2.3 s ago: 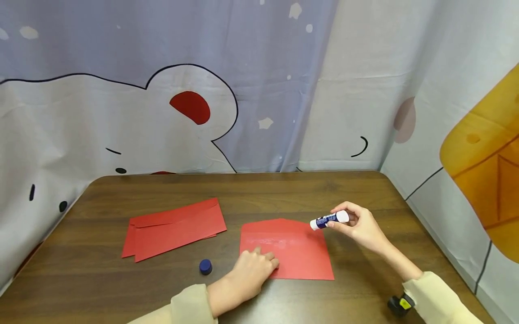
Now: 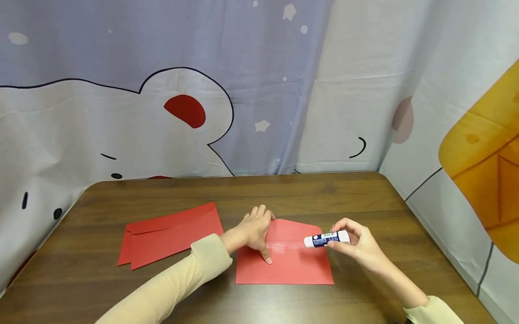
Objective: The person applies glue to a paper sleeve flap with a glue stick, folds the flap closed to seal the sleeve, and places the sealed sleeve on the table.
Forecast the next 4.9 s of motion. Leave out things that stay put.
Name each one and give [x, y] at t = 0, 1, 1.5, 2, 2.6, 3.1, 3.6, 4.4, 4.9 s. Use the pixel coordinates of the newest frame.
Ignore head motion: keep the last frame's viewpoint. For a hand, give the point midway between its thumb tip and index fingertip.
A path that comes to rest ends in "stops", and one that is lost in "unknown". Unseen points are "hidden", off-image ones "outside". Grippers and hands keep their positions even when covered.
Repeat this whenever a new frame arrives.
left hand: [274, 238] [274, 246] [276, 249] [277, 253] [276, 257] [276, 257] [277, 255] [277, 257] [287, 256]

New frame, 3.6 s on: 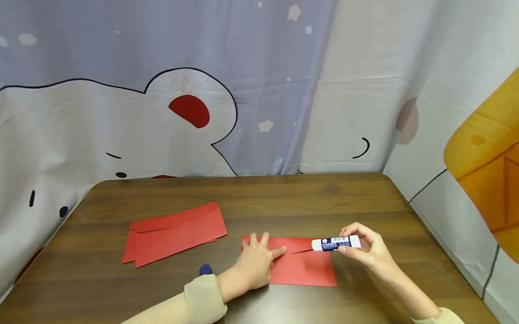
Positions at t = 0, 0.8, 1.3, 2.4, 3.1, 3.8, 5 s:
blue and white glue stick: [336, 243] [336, 243] [338, 243] [349, 234] [349, 234] [352, 235] [355, 236]
left hand: [280, 255] [280, 257] [290, 256] [306, 254] [316, 252] [318, 250] [303, 253]
right hand: [340, 243] [341, 242] [342, 242] [354, 234] [354, 234] [357, 235] [360, 236]

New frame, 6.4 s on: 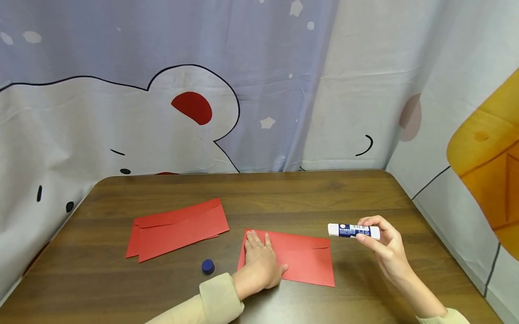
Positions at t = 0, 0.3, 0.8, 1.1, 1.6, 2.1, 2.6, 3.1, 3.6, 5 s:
left hand: [277, 248] [272, 248] [271, 249] [272, 246] [271, 249] [275, 244] [287, 248] [293, 255] [305, 255] [319, 255]

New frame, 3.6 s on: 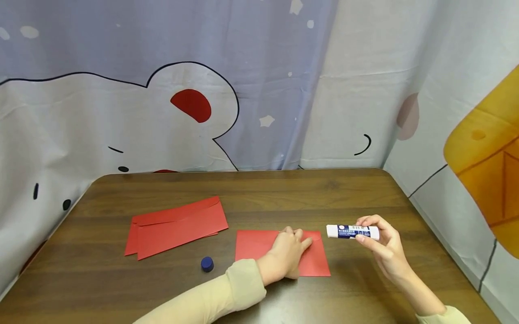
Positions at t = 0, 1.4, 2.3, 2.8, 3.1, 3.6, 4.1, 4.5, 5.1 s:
red paper envelope: [281, 253] [281, 252] [282, 252] [283, 252] [283, 251] [282, 252] [280, 252] [279, 248] [258, 221]
left hand: [303, 253] [318, 252] [315, 249] [315, 249] [309, 247] [287, 242] [271, 245] [271, 236] [254, 206]

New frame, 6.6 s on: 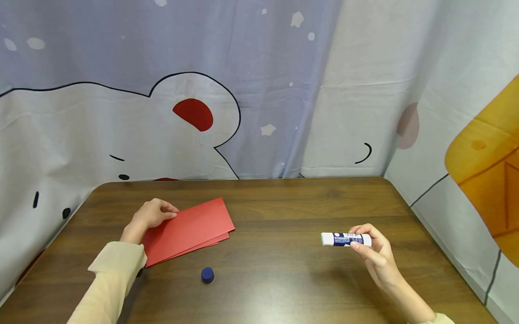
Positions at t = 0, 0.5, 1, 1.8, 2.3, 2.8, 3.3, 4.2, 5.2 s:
blue and white glue stick: [346, 239] [338, 239] [327, 234] [307, 235] [299, 234] stops
left hand: [178, 214] [184, 209] [243, 214] [299, 234] [293, 232] [290, 235] [287, 235] [286, 234] [248, 250]
right hand: [352, 239] [345, 238] [335, 236] [316, 236] [313, 232] [315, 237] [313, 232] [312, 239] [310, 239]

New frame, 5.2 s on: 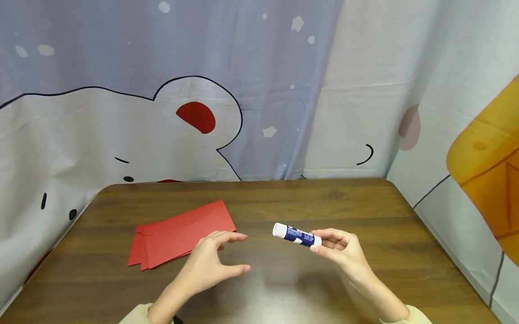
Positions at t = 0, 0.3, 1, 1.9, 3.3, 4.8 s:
blue and white glue stick: [298, 237] [299, 235] [298, 238] [293, 243] [294, 249] [308, 240]
blue glue stick cap: [210, 274] [210, 274] [211, 271] [259, 239] [270, 246] [311, 229]
left hand: [250, 251] [228, 263] [219, 270] [260, 237] [272, 246] [295, 235]

